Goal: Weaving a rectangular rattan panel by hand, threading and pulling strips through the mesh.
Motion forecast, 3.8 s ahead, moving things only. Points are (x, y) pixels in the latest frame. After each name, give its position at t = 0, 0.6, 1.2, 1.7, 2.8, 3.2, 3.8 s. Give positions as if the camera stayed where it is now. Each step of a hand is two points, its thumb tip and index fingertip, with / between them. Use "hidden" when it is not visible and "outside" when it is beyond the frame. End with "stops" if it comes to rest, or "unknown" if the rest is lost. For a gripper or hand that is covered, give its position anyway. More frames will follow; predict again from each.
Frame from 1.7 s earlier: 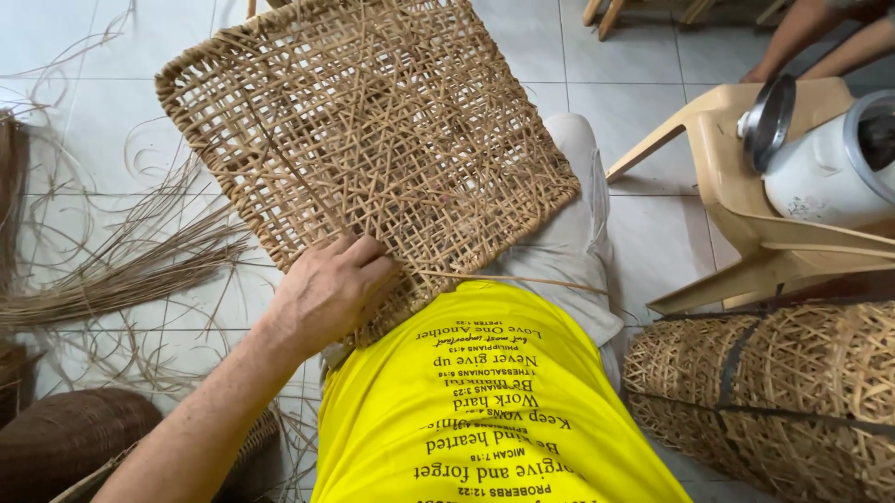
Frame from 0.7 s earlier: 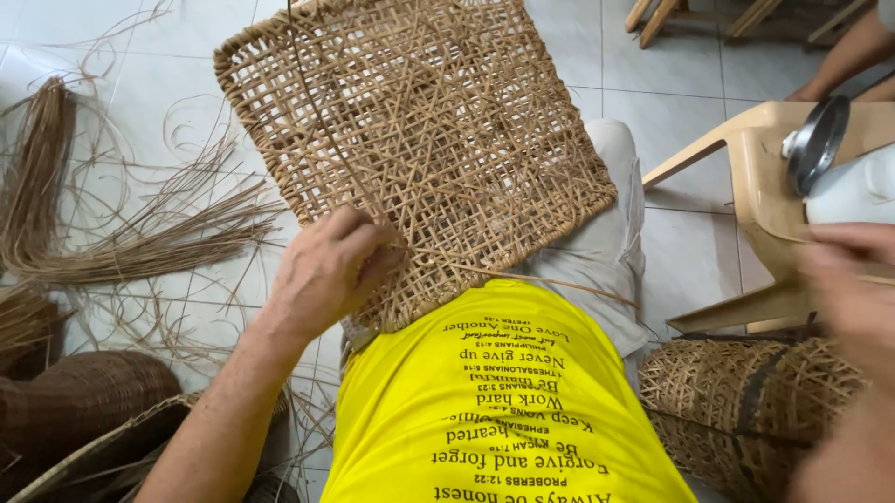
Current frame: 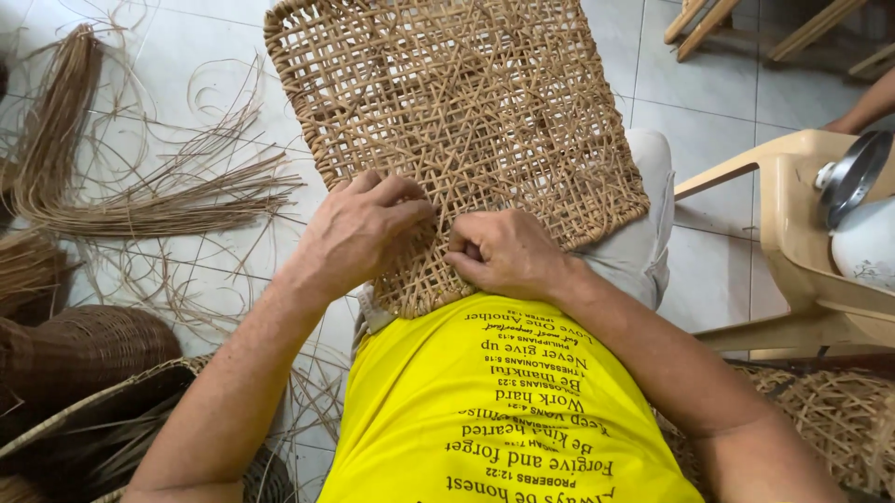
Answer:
woven rattan panel: (454, 133) (454, 133) (457, 128) (459, 127) (464, 120) stops
thin rattan strip: (442, 231) (435, 244) (439, 239) (457, 249) (476, 254) stops
left hand: (417, 227)/(428, 216) (427, 241)/(418, 246) (420, 245)/(424, 243) (444, 258)/(450, 246) (469, 271)/(465, 268) (451, 267)/(444, 266) (463, 264)/(449, 251)
right hand: (453, 250)/(461, 256) (447, 251)/(457, 256) (457, 255)/(466, 258) (468, 258)/(473, 263) (466, 263)/(477, 264) (472, 268)/(475, 263) (472, 267)/(484, 266)

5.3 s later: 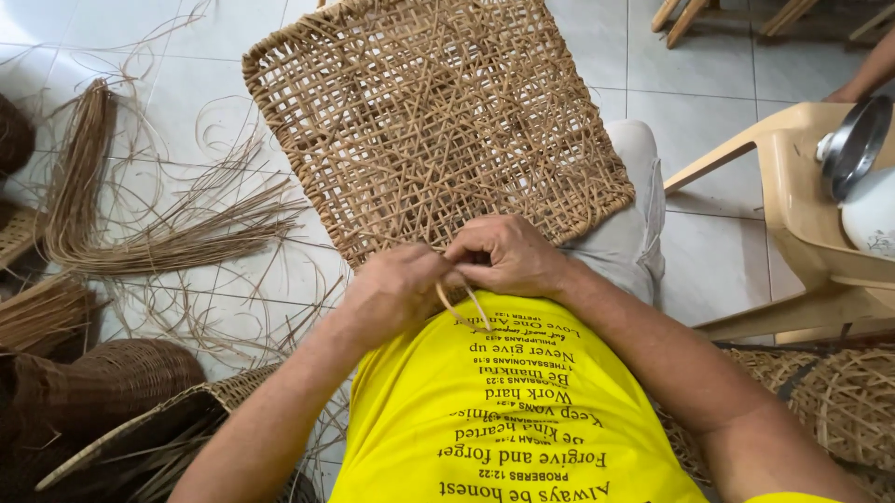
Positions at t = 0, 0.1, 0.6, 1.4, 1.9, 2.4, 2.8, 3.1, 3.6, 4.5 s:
woven rattan panel: (436, 136) (436, 134) (436, 138) (422, 150) stops
thin rattan strip: (459, 291) (475, 322) (436, 241) (462, 228) (488, 238) (513, 266) (498, 268) (470, 264) (482, 226) (493, 242)
left hand: (445, 282)/(441, 281) (517, 328)/(502, 324) (407, 243)/(395, 233) (416, 230)/(418, 248) (427, 251)/(430, 252) (378, 271)/(377, 255) (381, 232)/(383, 210) (373, 232)/(367, 215) (371, 219)/(375, 208) (399, 268)/(413, 260)
right hand: (450, 270)/(447, 266) (450, 271)/(447, 267) (455, 226)/(415, 232) (432, 246)/(436, 240) (439, 241)/(434, 241) (457, 253)/(448, 258) (421, 257)/(406, 257) (427, 264)/(413, 261) (440, 221)/(435, 228) (464, 239)/(461, 249)

